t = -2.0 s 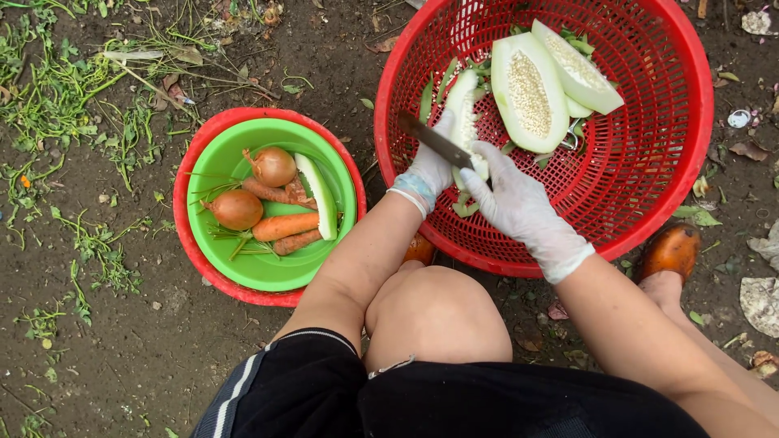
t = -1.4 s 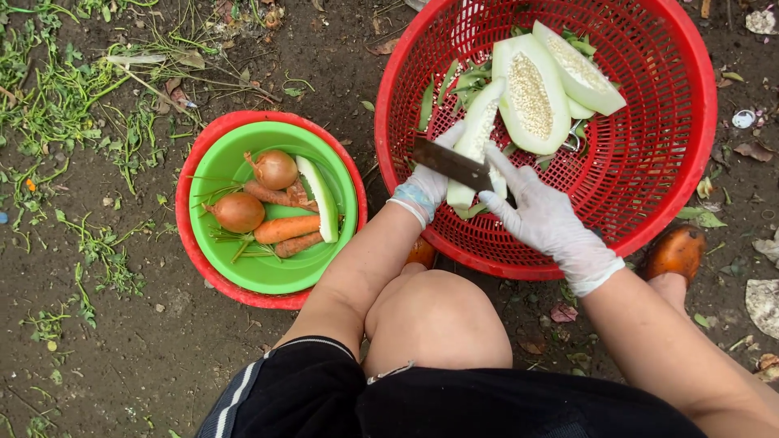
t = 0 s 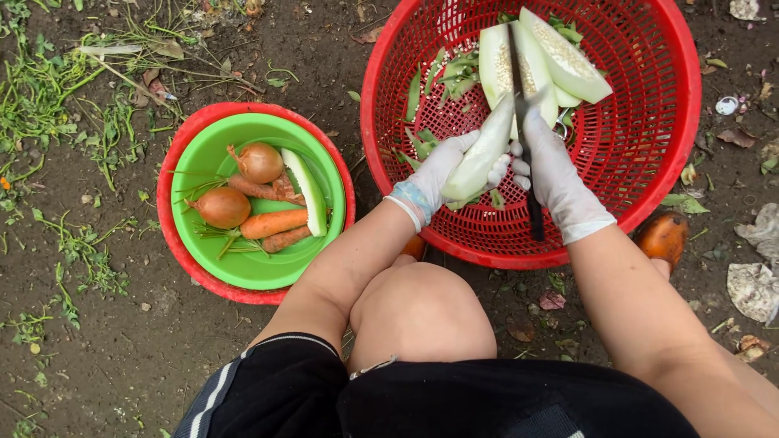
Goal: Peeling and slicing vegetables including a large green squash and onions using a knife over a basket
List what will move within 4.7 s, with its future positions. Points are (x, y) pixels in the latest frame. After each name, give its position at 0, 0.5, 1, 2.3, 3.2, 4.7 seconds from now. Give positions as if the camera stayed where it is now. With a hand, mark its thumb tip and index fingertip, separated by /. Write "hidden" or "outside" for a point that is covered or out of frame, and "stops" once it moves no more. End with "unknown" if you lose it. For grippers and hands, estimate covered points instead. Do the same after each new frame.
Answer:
dark-bladed kitchen knife: (521, 109) (520, 117) (573, 107) (496, 170) (492, 119) (478, 112)
peeled squash wedge: (482, 151) (457, 127) (303, 166) (298, 234) stops
large peeled squash piece with seeds: (511, 75) (511, 75) (511, 75) (464, 85) (506, 147) (508, 124)
left hand: (481, 129)/(506, 144) (455, 150)/(451, 123) (327, 175)/(308, 162) (462, 109)/(457, 94) (490, 167)/(501, 161) (485, 140)/(502, 142)
right hand: (531, 110)/(517, 108) (525, 127)/(518, 156) (571, 130)/(552, 153) (510, 204)/(534, 171) (522, 160)/(527, 153) (528, 172)/(526, 164)

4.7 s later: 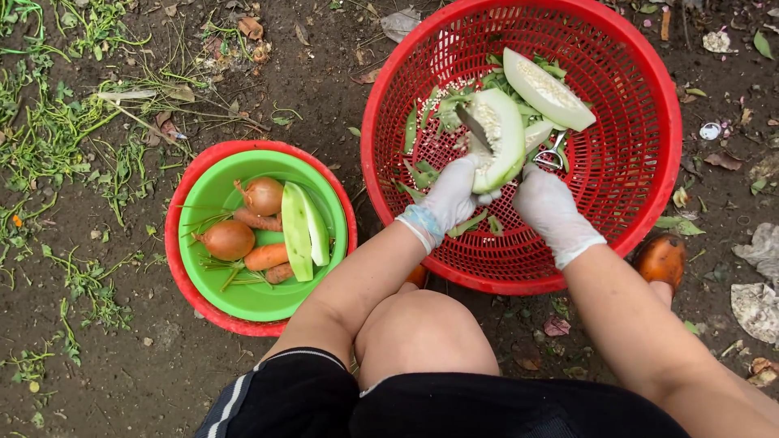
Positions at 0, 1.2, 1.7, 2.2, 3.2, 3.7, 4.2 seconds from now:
dark-bladed kitchen knife: (476, 130) (537, 101) (518, 160) (548, 179) (522, 214) (536, 236) (592, 148)
large peeled squash piece with seeds: (497, 137) (477, 155) (465, 146) (474, 141) (490, 125) (486, 128) (419, 125)
left hand: (482, 155)/(498, 157) (456, 149)/(483, 153) (445, 138)/(472, 143) (451, 132)/(472, 140) (463, 121)/(483, 124) (476, 141)/(482, 119) (431, 141)/(420, 121)
right hand: (524, 187)/(523, 180) (546, 134)/(547, 115) (543, 184)/(541, 171) (557, 196)/(554, 184) (552, 231)/(544, 220) (582, 245)/(556, 230) (592, 187)/(600, 184)

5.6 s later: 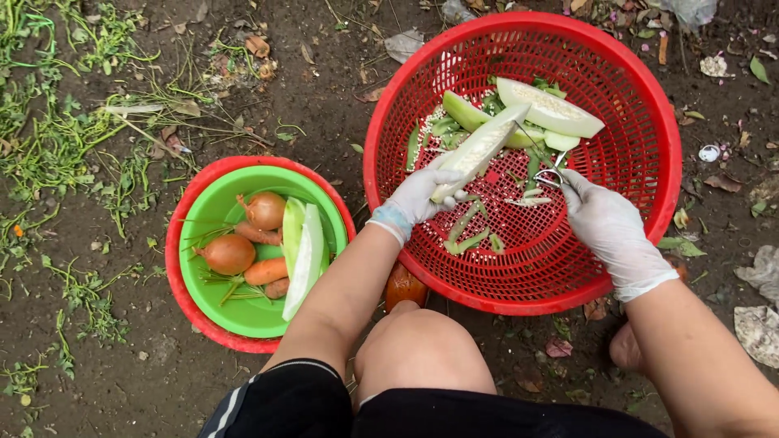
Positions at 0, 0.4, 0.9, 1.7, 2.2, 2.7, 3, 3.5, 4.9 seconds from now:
dark-bladed kitchen knife: (542, 153) (498, 182) (504, 181) (504, 208) (508, 225) (586, 141) (562, 113) (570, 145) (504, 126)
peeled squash wedge: (481, 148) (478, 147) (473, 143) (489, 132) (488, 134) (510, 157) (492, 150) (387, 169) (270, 272)
peeled squash wedge: (484, 122) (484, 122) (484, 122) (484, 122) (484, 122) (484, 122) (484, 122) (484, 122) (471, 153)
left hand: (457, 175)/(462, 155) (446, 156)/(461, 156) (435, 152)/(454, 152) (442, 135)/(463, 135) (456, 158)/(462, 138) (479, 194)/(483, 153) (476, 192)/(481, 157) (371, 222)/(371, 182) (449, 144)/(479, 151)
right hand: (561, 190)/(563, 172) (509, 213)/(508, 194) (514, 207)/(513, 190) (518, 229)/(511, 208) (525, 238)/(516, 217) (560, 178)/(551, 164) (538, 158)/(530, 140) (550, 172)/(547, 169) (519, 150)/(522, 139)

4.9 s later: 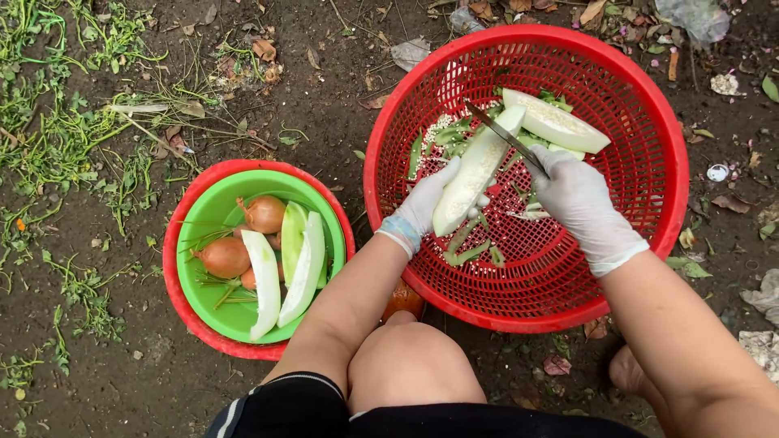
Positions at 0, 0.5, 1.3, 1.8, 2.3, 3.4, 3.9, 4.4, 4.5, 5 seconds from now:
dark-bladed kitchen knife: (511, 142) (505, 172) (528, 196) (538, 171) (522, 221) (512, 245) (512, 145) (558, 136) (555, 156) (562, 139)
peeled squash wedge: (476, 170) (460, 154) (466, 157) (464, 154) (462, 153) (465, 154) (491, 193) (445, 203) (379, 209) (312, 253)
left hand: (455, 159)/(485, 166) (437, 146)/(467, 150) (445, 144)/(474, 150) (443, 143)/(469, 150) (444, 139)/(466, 143) (465, 161)/(470, 140) (498, 191)/(509, 162) (456, 219)/(455, 190) (397, 223)/(395, 199) (317, 243)/(326, 247)
right hand: (526, 167)/(529, 156) (526, 211)/(529, 202) (539, 208)/(550, 211) (551, 207)/(556, 207) (533, 235)/(534, 231) (548, 249)/(540, 238) (521, 173)/(556, 118) (563, 145)/(572, 162) (562, 165)/(574, 191) (558, 167)/(570, 171)

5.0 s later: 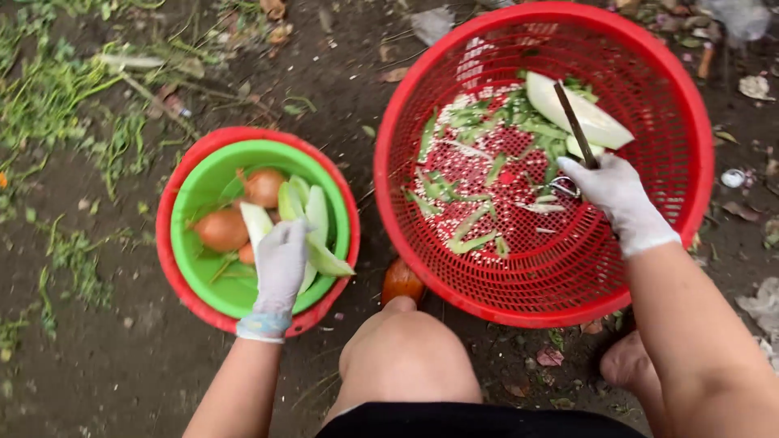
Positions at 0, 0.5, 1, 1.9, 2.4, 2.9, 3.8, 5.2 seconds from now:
dark-bladed kitchen knife: (577, 128) (559, 105) (472, 158) (560, 135) (514, 183) (540, 154) (532, 189) (477, 155)
peeled squash wedge: (307, 237) (283, 230) stops
peeled squash wedge: (577, 113) (543, 108) (464, 173) (472, 129) (473, 140) (485, 139) (485, 142) (505, 138)
left hand: (310, 224)/(319, 228) (504, 237)/(496, 229) (455, 145)/(459, 140) (447, 130)/(471, 137) (453, 136)/(469, 145) (465, 135)/(479, 142) (461, 134)/(480, 148) (477, 146)/(500, 154)
right hand: (570, 157)/(580, 163) (547, 161)/(573, 136) (470, 201)/(482, 182) (571, 166)/(572, 146) (528, 216)/(529, 202) (549, 192)/(552, 185) (545, 221)/(543, 204) (503, 193)/(513, 146)

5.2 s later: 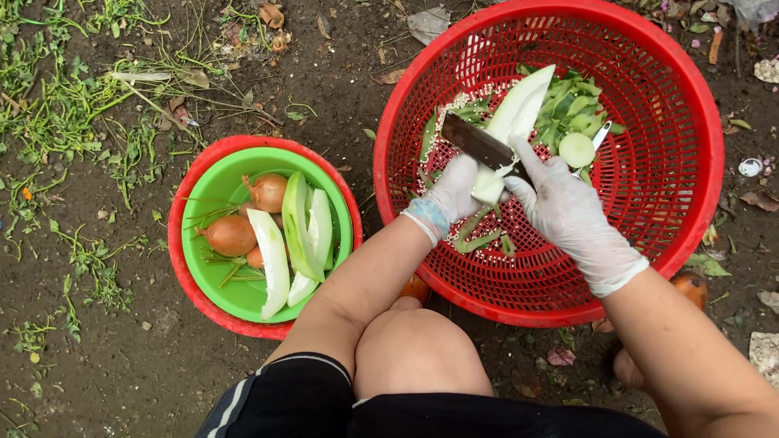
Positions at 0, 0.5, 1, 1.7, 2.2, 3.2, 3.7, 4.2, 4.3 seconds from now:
dark-bladed kitchen knife: (484, 148) (573, 104) (498, 153) (645, 125) (566, 100) (406, 134) (451, 130) (476, 167) (483, 159)
peeled squash wedge: (512, 131) (512, 143) (512, 153) (503, 178) (413, 197) (259, 231) stops
brown onion: (230, 235) (230, 235) (230, 235) (230, 235) (230, 235) (206, 195) (304, 159) (484, 137) (495, 138)
left hand: (488, 141)/(511, 148) (487, 141)/(516, 162) (492, 152)/(514, 169) (497, 217)/(509, 192) (506, 235)/(498, 165) (245, 178)/(213, 201) (277, 147)/(310, 127) (422, 135)/(454, 112) (431, 134)/(461, 115)
right hand: (511, 185)/(520, 139) (572, 125)/(560, 118) (509, 185)/(528, 146) (636, 128)/(603, 145) (553, 161)/(577, 127) (384, 175)/(395, 167) (459, 166)/(440, 162) (476, 203)/(533, 126) (479, 197)/(540, 123)

